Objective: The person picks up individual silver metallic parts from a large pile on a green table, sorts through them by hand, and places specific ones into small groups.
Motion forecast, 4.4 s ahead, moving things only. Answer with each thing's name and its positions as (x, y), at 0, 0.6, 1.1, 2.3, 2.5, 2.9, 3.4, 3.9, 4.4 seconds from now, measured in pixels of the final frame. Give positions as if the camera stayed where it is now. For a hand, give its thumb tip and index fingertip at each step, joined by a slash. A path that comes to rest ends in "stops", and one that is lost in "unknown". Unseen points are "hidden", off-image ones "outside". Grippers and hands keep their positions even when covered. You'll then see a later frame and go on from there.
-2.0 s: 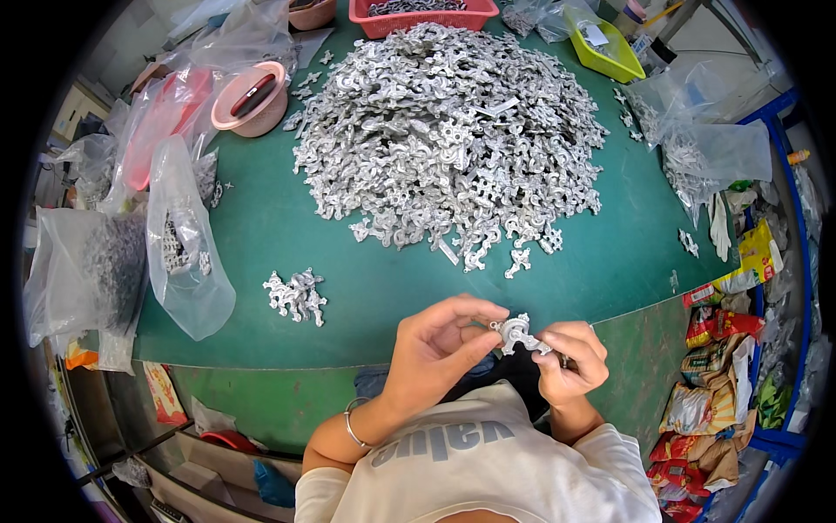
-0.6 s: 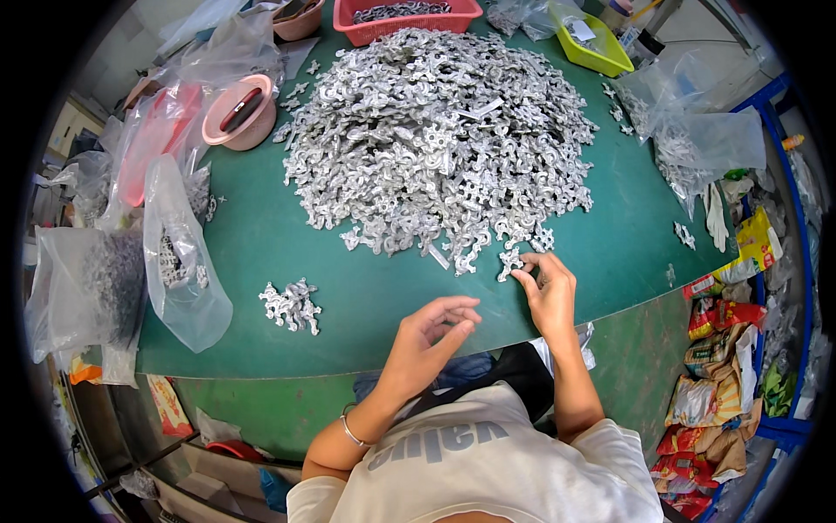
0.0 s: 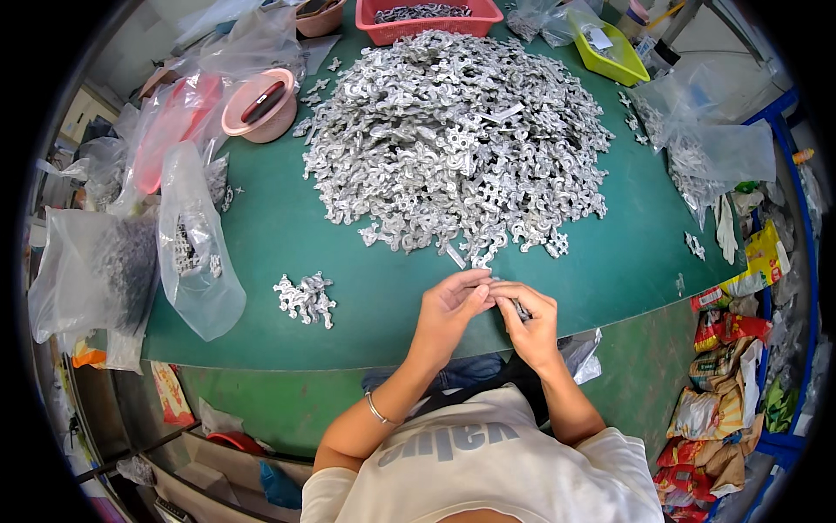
silver metal part: (516, 283) (505, 305) (514, 323) hidden hidden hidden hidden hidden hidden
silver metal part: hidden hidden hidden hidden (502, 262) (475, 306) (472, 320) (477, 326) (296, 293)
handful of silver metal parts: (521, 310) (551, 310) (556, 313) hidden hidden (515, 315) (528, 342) (537, 350) (536, 340)
left hand: (485, 291)/(486, 274) (479, 316)/(482, 295) (487, 345)/(493, 322) (328, 295)/(324, 274) (314, 299)/(304, 277) (452, 324)/(452, 279) (456, 329)/(457, 300) (455, 335)/(460, 309) (309, 307)/(301, 289)
right hand: (503, 296)/(495, 291) (525, 297)/(518, 302) (534, 303)/(530, 314) (503, 264)/(503, 257) (505, 268)/(508, 263) (491, 311)/(488, 311) (488, 344)/(492, 326) (494, 343)/(501, 324) (495, 264)/(507, 257)

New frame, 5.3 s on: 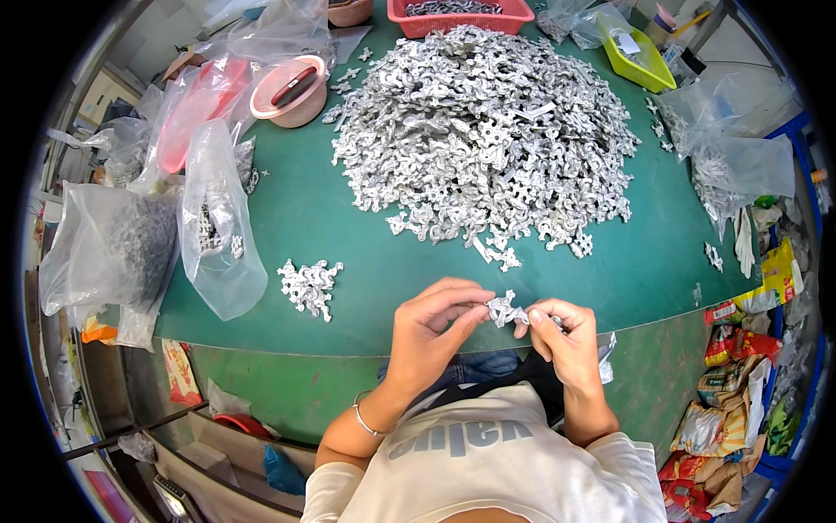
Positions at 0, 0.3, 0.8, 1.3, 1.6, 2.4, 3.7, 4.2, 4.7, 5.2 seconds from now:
silver metal part: (504, 258) (504, 258) (504, 258) (508, 271) (503, 309) (344, 280) hidden hidden hidden hidden
silver metal part: hidden hidden hidden hidden hidden (581, 245) (361, 279) hidden hidden hidden
handful of silver metal parts: (558, 323) (561, 328) (551, 327) (552, 290) (553, 316) (601, 277) (495, 302) hidden hidden hidden
left hand: (483, 313)/(488, 292) (483, 314)/(488, 299) (469, 312)/(472, 298) (373, 293)/(375, 276) (477, 320)/(482, 293) (342, 303)/(335, 289) (353, 287)/(363, 279) (345, 261)/(343, 241) (484, 280)/(491, 260) (507, 274)/(513, 254)
right hand: (531, 311)/(520, 321) (532, 319)/(524, 326) (521, 320)/(518, 314) (528, 278)/(527, 280) (528, 307)/(520, 317) (576, 268)/(585, 253) (465, 298)/(457, 300) (549, 245)/(553, 234) (547, 163)/(551, 161) (586, 210)/(587, 205)

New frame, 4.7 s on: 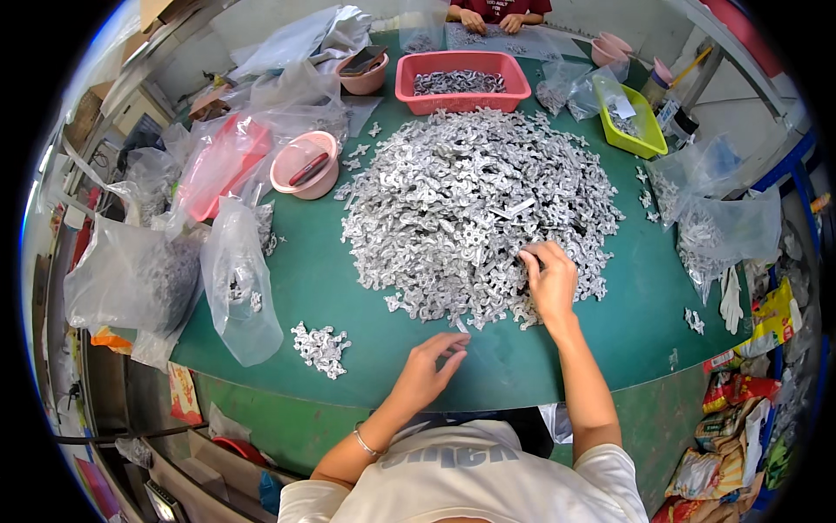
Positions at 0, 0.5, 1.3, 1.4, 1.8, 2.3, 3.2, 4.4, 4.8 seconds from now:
silver metal part: hidden hidden (565, 323) (553, 334) (537, 355) (543, 364) (555, 383) (553, 391) (552, 403)
handful of silver metal parts: hidden hidden (601, 340) (592, 348) (582, 368) (587, 382) (586, 414) (580, 424) (577, 434)
left hand: (462, 354)/(468, 338) (481, 350)/(488, 333) (497, 364)/(503, 343) (507, 362)/(513, 336) (520, 362)/(525, 343) (526, 371)/(536, 345) (537, 377)/(559, 361) (537, 380)/(557, 370) (537, 385)/(556, 379)
right hand: (525, 253)/(529, 250) (557, 294)/(558, 291) (583, 329)/(583, 325) (574, 337)/(574, 333) (555, 362)/(558, 347) (556, 373)/(564, 357) (544, 414)/(569, 399) (538, 423)/(566, 409) (530, 435)/(562, 421)

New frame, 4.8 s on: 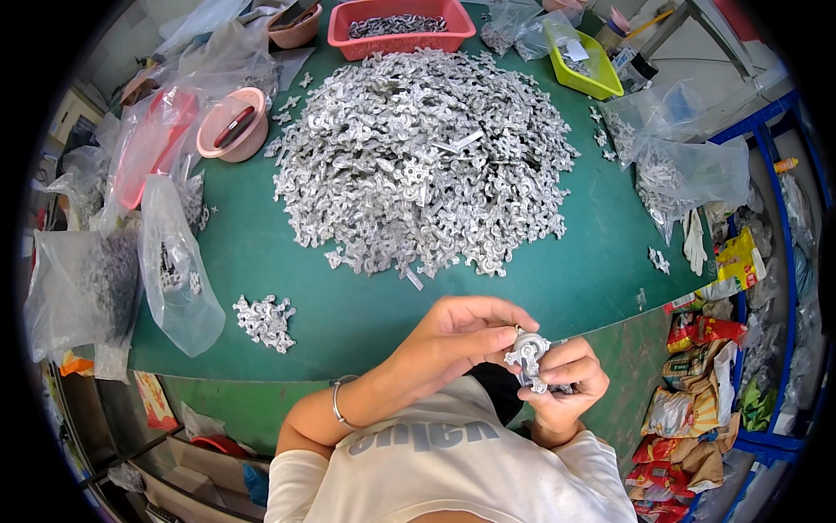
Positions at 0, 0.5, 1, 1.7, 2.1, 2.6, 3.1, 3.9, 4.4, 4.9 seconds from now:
silver metal part: (528, 354) (526, 354) (529, 352) (531, 336) (525, 324) (524, 327) (543, 277) hidden hidden hidden
silver metal part: hidden hidden hidden hidden hidden hidden hidden (480, 273) (481, 274) (473, 307)
handful of silver metal parts: (560, 387) (559, 389) (560, 386) (560, 358) (544, 359) (537, 348) (538, 295) hidden hidden (519, 323)
left hand: (509, 335)/(530, 326) (509, 332)/(530, 328) (509, 336)/(528, 329) (507, 325)/(510, 323) (502, 310)/(506, 323) (500, 329)/(503, 328) (460, 325)/(467, 315) (455, 316)/(456, 294) (449, 311)/(450, 282) (452, 310)/(459, 295)
right hand: (508, 393)/(542, 374) (503, 394)/(539, 375) (510, 389)/(543, 373) (560, 348)/(558, 341) (568, 334)/(545, 334) (550, 312)/(541, 318) (540, 269)/(540, 270) (490, 288)/(499, 268) (497, 283)/(501, 273) (496, 316)/(501, 305)

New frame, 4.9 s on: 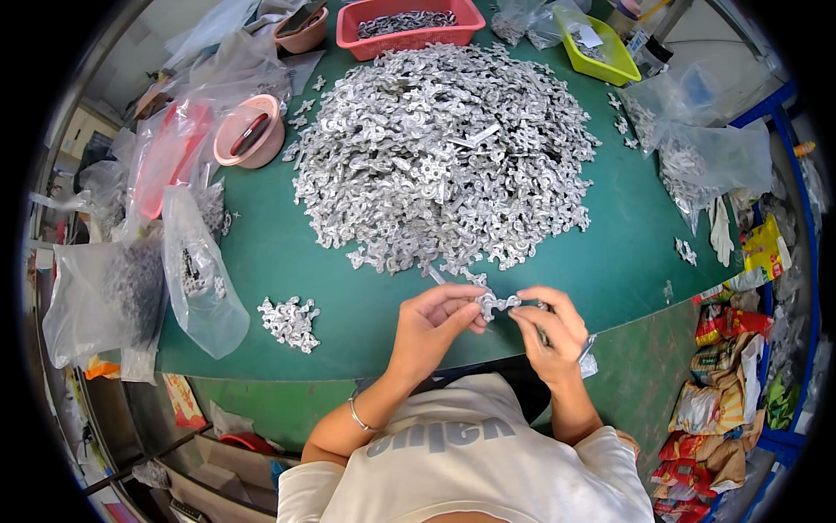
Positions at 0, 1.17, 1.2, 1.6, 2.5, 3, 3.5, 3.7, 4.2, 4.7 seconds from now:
silver metal part: (495, 305) (529, 333) (530, 333) (536, 340) (536, 353) (539, 356) (540, 351) (542, 343) (536, 334) (530, 344)
handful of silver metal parts: (542, 320) (577, 356) (577, 356) (578, 364) (573, 376) (574, 381) (575, 374) (572, 355) (558, 357) (574, 378)
left hand: (474, 308)/(482, 293) (501, 338)/(517, 313) (503, 337)/(519, 312) (512, 331)/(532, 314) (514, 338)/(536, 321) (518, 340)/(537, 327) (516, 335)/(536, 322) (516, 337)/(529, 327) (512, 325)/(515, 328) (507, 331)/(525, 316)
right hand: (519, 313)/(523, 302) (539, 350)/(556, 335) (539, 352)/(557, 336) (538, 369)/(563, 351) (534, 383)/(560, 364) (531, 390)/(561, 370) (539, 380)/(565, 362) (566, 360)/(570, 351) (568, 340)/(566, 339) (539, 361)/(555, 353)

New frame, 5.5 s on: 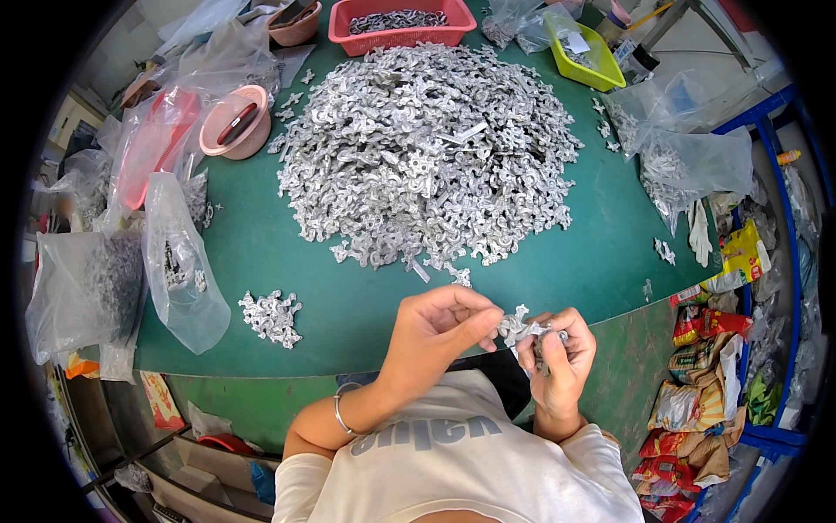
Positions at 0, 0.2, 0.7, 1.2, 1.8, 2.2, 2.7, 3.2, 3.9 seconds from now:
silver metal part: (517, 327) (517, 325) (519, 331) (514, 343) (511, 346) (507, 345) (515, 341) stops
handful of silver metal parts: (542, 350) (542, 350) (544, 358) (549, 356) (546, 361) (545, 367) (545, 380) stops
left hand: (492, 316)/(496, 312) (490, 316)/(500, 311) (490, 320)/(506, 313) (489, 326)/(508, 323) (484, 326)/(503, 323) (480, 323)/(501, 319) (497, 345)/(523, 315) (498, 342)/(521, 315) (495, 339)/(516, 312)
right hand: (547, 334)/(544, 332) (553, 331)/(545, 331) (563, 333)/(549, 333) (561, 359)/(543, 344) (550, 369)/(533, 354) (528, 373)/(526, 365) (510, 379)/(524, 372) (508, 379)/(522, 369) (517, 373)/(524, 368)

